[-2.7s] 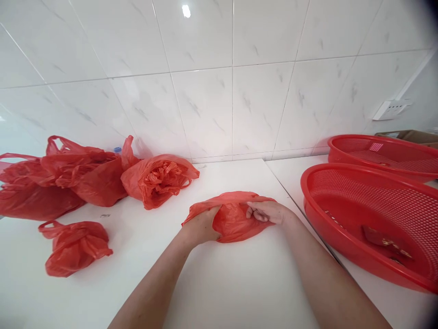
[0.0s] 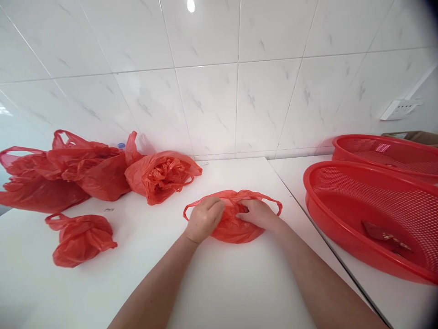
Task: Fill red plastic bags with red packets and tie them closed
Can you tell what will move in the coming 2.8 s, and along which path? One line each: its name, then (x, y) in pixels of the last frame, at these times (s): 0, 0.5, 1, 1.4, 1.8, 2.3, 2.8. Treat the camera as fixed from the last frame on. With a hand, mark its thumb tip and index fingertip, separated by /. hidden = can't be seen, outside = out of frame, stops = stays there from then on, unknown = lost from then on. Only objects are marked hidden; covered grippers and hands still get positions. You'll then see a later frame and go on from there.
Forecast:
red perforated plastic basket: (376, 220) (376, 220) (376, 220) (376, 220) (376, 220) (435, 236) outside
left hand: (221, 209)/(225, 205) (231, 230)/(236, 217) (209, 200)/(210, 200) (212, 198)/(210, 207) (211, 198)/(212, 202) (213, 201)/(213, 201) (215, 202)/(214, 203)
right hand: (238, 215)/(238, 211) (241, 199)/(246, 192) (242, 202)/(242, 196) (237, 203)/(238, 189) (257, 199)/(253, 189) (350, 266)/(344, 243) (348, 268)/(344, 248)

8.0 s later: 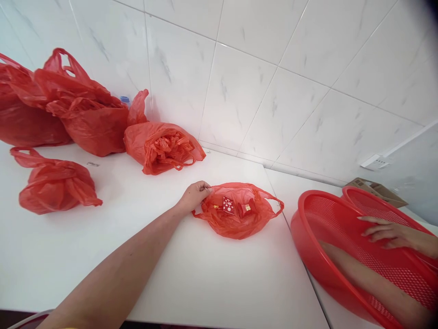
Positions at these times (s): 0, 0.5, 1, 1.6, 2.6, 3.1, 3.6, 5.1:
red plastic bag: (237, 211) (237, 212) (232, 210) (235, 208) (238, 197) (239, 191) (237, 189) (249, 242)
red patterned packets: (235, 207) (235, 207) (235, 207) (238, 203) (255, 196) hidden hidden hidden
dark red and gold packets: hidden (323, 208) (234, 205) (237, 204) (248, 196) hidden hidden hidden
left hand: (212, 190)/(211, 192) (212, 190)/(210, 193) (213, 190)/(211, 192) (206, 202)/(208, 196) (218, 190)/(206, 169) (219, 169)/(217, 168) (204, 170)/(206, 171) (241, 199)/(241, 202)
right hand: (371, 203)/(376, 230) (302, 210)/(311, 205) (251, 202)/(257, 189) (267, 202)/(268, 200) (271, 198)/(271, 196) (271, 198)/(268, 208) (271, 198)/(277, 191) (251, 214)/(248, 195)

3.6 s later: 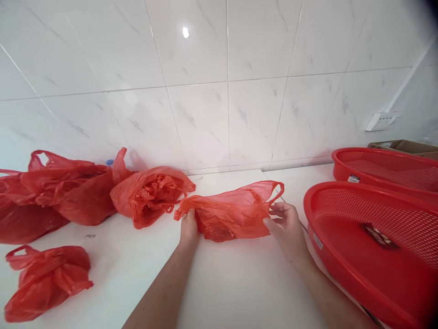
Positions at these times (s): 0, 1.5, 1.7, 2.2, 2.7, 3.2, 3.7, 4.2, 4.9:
red plastic bag: (231, 215) (257, 283) (260, 288) (262, 278) (258, 274) (256, 250) (246, 228) (244, 234) (89, 259)
left hand: (193, 204)/(197, 203) (238, 226)/(238, 229) (249, 235)/(245, 238) (244, 223)/(254, 234) (246, 226)/(252, 226) (229, 214)/(234, 210) (208, 209)/(208, 203) (233, 225)/(232, 223) (68, 257)/(51, 247)
right hand: (266, 216)/(273, 203) (247, 247)/(243, 218) (248, 240)/(245, 236) (254, 230)/(246, 225) (253, 234)/(252, 231) (264, 216)/(258, 217) (273, 214)/(267, 213) (251, 233)/(248, 222) (252, 231)/(248, 225)

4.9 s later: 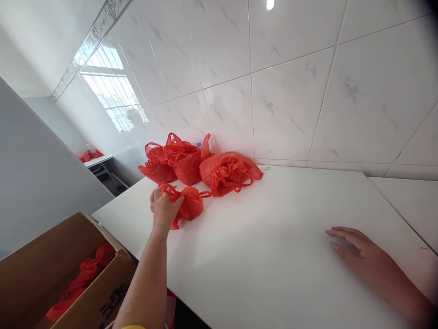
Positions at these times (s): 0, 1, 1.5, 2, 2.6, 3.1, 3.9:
red plastic bag: (190, 203) (84, 207) hidden hidden hidden hidden hidden
knotted red plastic bag: (172, 219) (65, 223) hidden hidden hidden hidden hidden
empty red plastic bag: hidden hidden hidden hidden hidden (233, 187) (252, 194)
left hand: (182, 197)/(175, 189) (68, 209)/(64, 209) unknown

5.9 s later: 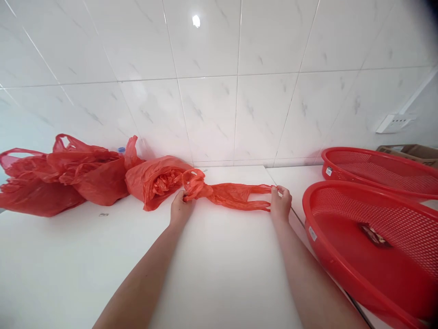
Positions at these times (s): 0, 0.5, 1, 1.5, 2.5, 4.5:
empty red plastic bag: (234, 196) (233, 190) (252, 181) stops
empty red plastic bag: (194, 185) (196, 184) (214, 190) (216, 200) (227, 207) (213, 199)
left hand: (194, 198)/(192, 194) (205, 208)/(208, 196) (217, 221)/(226, 208) (211, 212)/(206, 193) (204, 204)/(205, 204) (190, 196)/(191, 194)
right hand: (275, 188)/(278, 186) (235, 209)/(234, 202) (229, 202)/(234, 188) (233, 199)/(230, 202) (239, 203)/(232, 200) (242, 194)/(239, 195)

